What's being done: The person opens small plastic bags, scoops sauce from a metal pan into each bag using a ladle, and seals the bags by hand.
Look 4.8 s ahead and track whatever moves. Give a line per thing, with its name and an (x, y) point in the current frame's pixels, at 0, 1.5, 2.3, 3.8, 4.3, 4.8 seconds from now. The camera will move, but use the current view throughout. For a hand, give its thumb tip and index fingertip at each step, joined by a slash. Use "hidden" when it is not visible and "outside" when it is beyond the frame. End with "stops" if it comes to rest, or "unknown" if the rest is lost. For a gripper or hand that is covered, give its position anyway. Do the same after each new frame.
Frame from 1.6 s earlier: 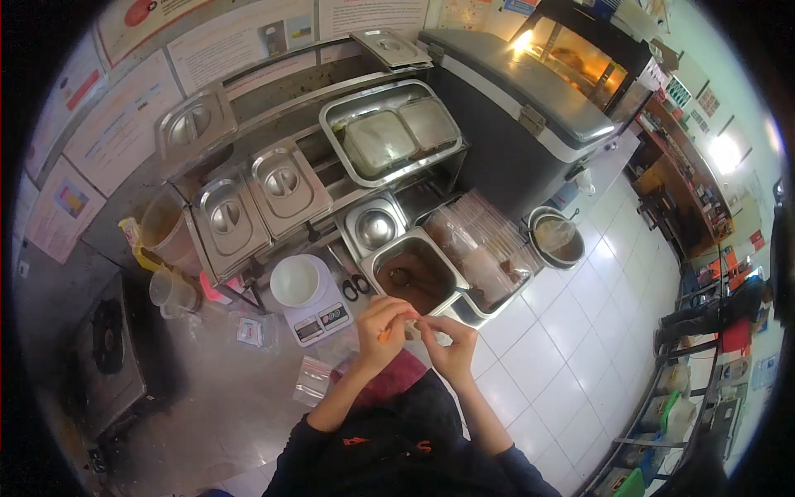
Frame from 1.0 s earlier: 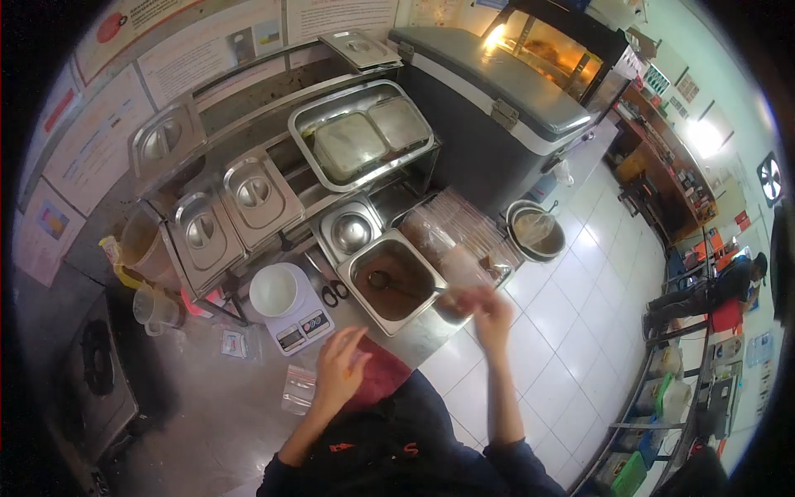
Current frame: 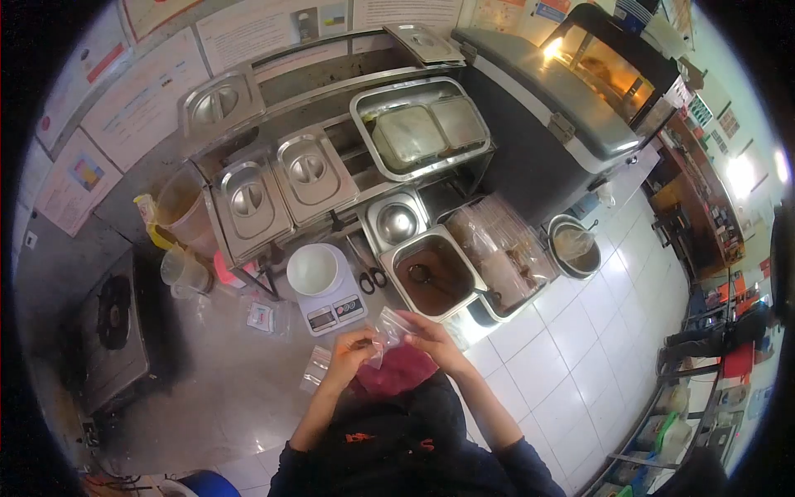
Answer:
small clear plastic bag: (388, 333) (402, 351) (397, 351) (404, 276) (446, 260) (449, 250)
black ladle: (432, 281) (432, 281) (432, 281) (471, 260) (507, 214) (490, 214)
left hand: (376, 341)/(379, 338) (393, 343)/(386, 333) (399, 334)/(409, 325) (413, 283)/(405, 249) (455, 265)/(445, 229) (459, 256)/(446, 213)
right hand: (406, 332)/(400, 314) (403, 345)/(401, 341) (416, 344)/(412, 338) (520, 276)/(519, 271) (568, 245)/(567, 237) (557, 249)/(553, 236)

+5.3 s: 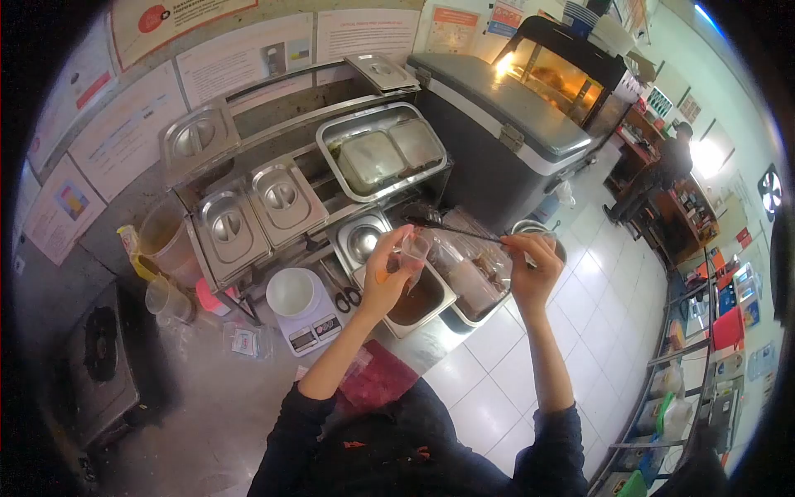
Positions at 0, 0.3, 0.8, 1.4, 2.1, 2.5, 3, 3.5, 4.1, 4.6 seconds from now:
small clear plastic bag: (414, 257) (409, 261) (381, 274) (407, 309) (414, 328) (472, 322) (503, 277) hidden hidden hidden
small clear plastic bag: hidden hidden hidden hidden hidden hidden (356, 358) (357, 346) (382, 331) (376, 360)
black ladle: (441, 226) (435, 236) (439, 247) (406, 291) stops
left hand: (424, 259)/(409, 225) (419, 261)/(406, 233) (392, 277)/(379, 247) (403, 294)/(405, 283) (404, 307)/(403, 306) (415, 334)/(413, 325) (354, 363)/(350, 357) (347, 329)/(345, 328) (380, 318)/(373, 312) (376, 346)/(375, 349)
right hand: (512, 245)/(508, 237) (508, 250)/(499, 244) (480, 271)/(477, 264) (412, 311)/(413, 291) (435, 334)/(433, 329) (490, 307)/(484, 303) (514, 270)/(515, 268) (428, 306)/(423, 293) (405, 329)/(402, 327) (387, 354)/(384, 348)

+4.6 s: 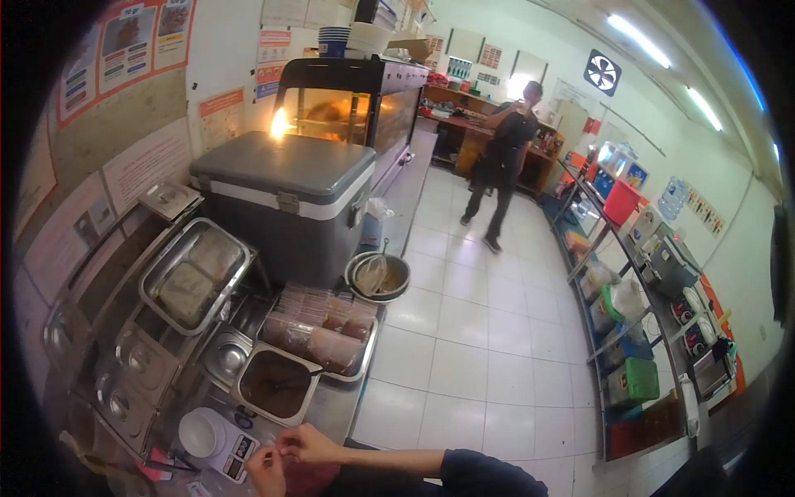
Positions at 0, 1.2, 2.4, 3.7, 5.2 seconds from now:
small clear plastic bag: (283, 457) (294, 429) (249, 441) (254, 371) (249, 352)
black ladle: (284, 384) (284, 384) (297, 385) (268, 290) (265, 307)
left hand: (276, 446)/(277, 449) (282, 437)/(278, 431) (255, 441)/(240, 420) (257, 367)/(239, 348) (250, 354)/(233, 330)
right hand: (286, 449)/(282, 445) (293, 410)/(291, 408) (314, 362)/(311, 361) (325, 283)/(314, 282) (323, 297)/(313, 299)

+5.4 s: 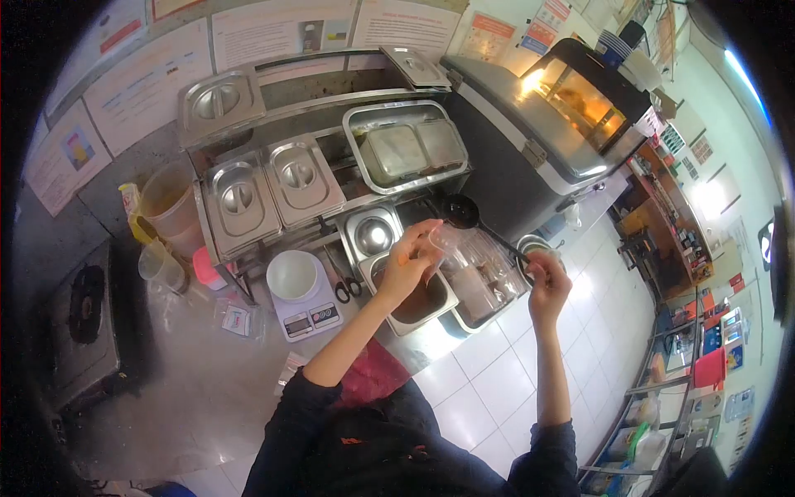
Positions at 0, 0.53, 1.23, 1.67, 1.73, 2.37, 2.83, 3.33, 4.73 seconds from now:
small clear plastic bag: (440, 250) (403, 269) (417, 308) (408, 328) (401, 328) (498, 287) (497, 272) hidden hidden
small clear plastic bag: hidden hidden hidden hidden hidden hidden (354, 343) (390, 346) (382, 356)
black ladle: (479, 225) (429, 306) (415, 289) stops
left hand: (439, 252)/(437, 222) (407, 276)/(401, 247) (413, 293)/(416, 291) (395, 300)/(405, 300) (383, 297)/(391, 296) (365, 359)/(365, 346) (349, 341)/(347, 337) (376, 337)/(378, 327) (375, 352)/(365, 355)
right hand: (535, 264)/(531, 256) (449, 300)/(452, 284) (425, 304)/(427, 296) (418, 322)/(418, 318) (416, 334)/(416, 331) (510, 277)/(509, 274) (501, 265)/(512, 260) (400, 343)/(386, 325) (395, 362)/(398, 347)

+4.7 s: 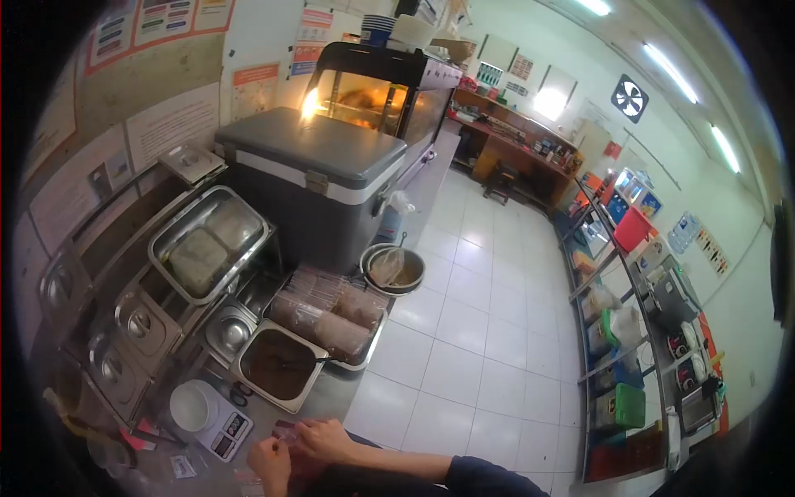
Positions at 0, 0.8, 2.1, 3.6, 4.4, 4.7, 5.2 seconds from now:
small clear plastic bag: (288, 437) (298, 429) (237, 420) (260, 340) (257, 340) (254, 347) (250, 368)
black ladle: (284, 365) (284, 365) (297, 370) (277, 290) (275, 295) (278, 307) (296, 370)
left hand: (281, 438)/(277, 443) (274, 427)/(274, 423) (250, 421)/(226, 400) (270, 340)/(246, 317) (266, 339)/(242, 316) (264, 350)/(239, 328) (262, 370)/(239, 354)
right hand: (299, 438)/(294, 424) (309, 404)/(308, 405) (323, 354)/(317, 357) (346, 292)/(333, 289) (344, 298)/(333, 297) (331, 314)/(327, 314) (306, 364)/(301, 357)

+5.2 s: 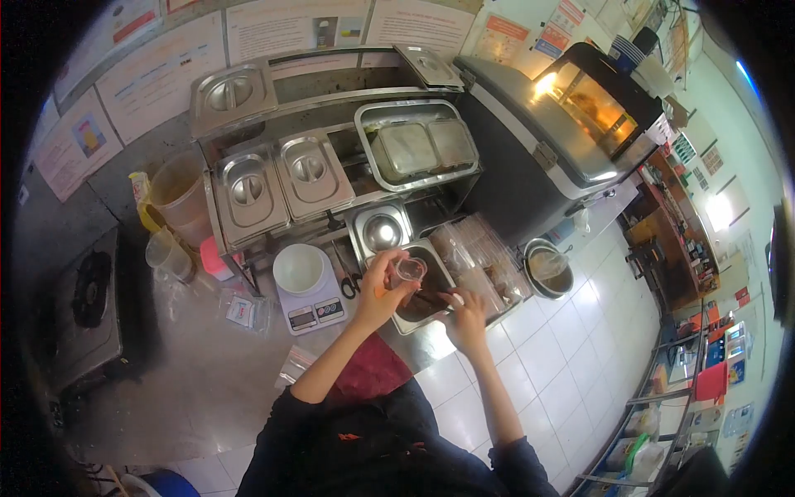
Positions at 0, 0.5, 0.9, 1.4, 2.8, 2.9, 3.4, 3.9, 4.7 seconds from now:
small clear plastic bag: (407, 272) (420, 309) (421, 329) (424, 349) (506, 276) hidden hidden hidden hidden
small clear plastic bag: hidden hidden hidden hidden hidden hidden hidden (301, 366) (369, 349)
left hand: (418, 282)/(405, 254) (415, 295)/(417, 293) (415, 312)/(419, 312) (405, 333)/(409, 324) (338, 351)/(339, 333) (334, 350)/(334, 333) (321, 342)/(319, 334) (296, 344)/(288, 337) (345, 351)/(345, 344)
right hand: (450, 301)/(451, 293) (428, 310)/(428, 301) (424, 323)/(428, 319) (425, 344)/(428, 334) (511, 268)/(522, 257) (512, 272)/(525, 256) (387, 384)/(373, 364) (370, 368)/(357, 356) (384, 342)/(381, 339)

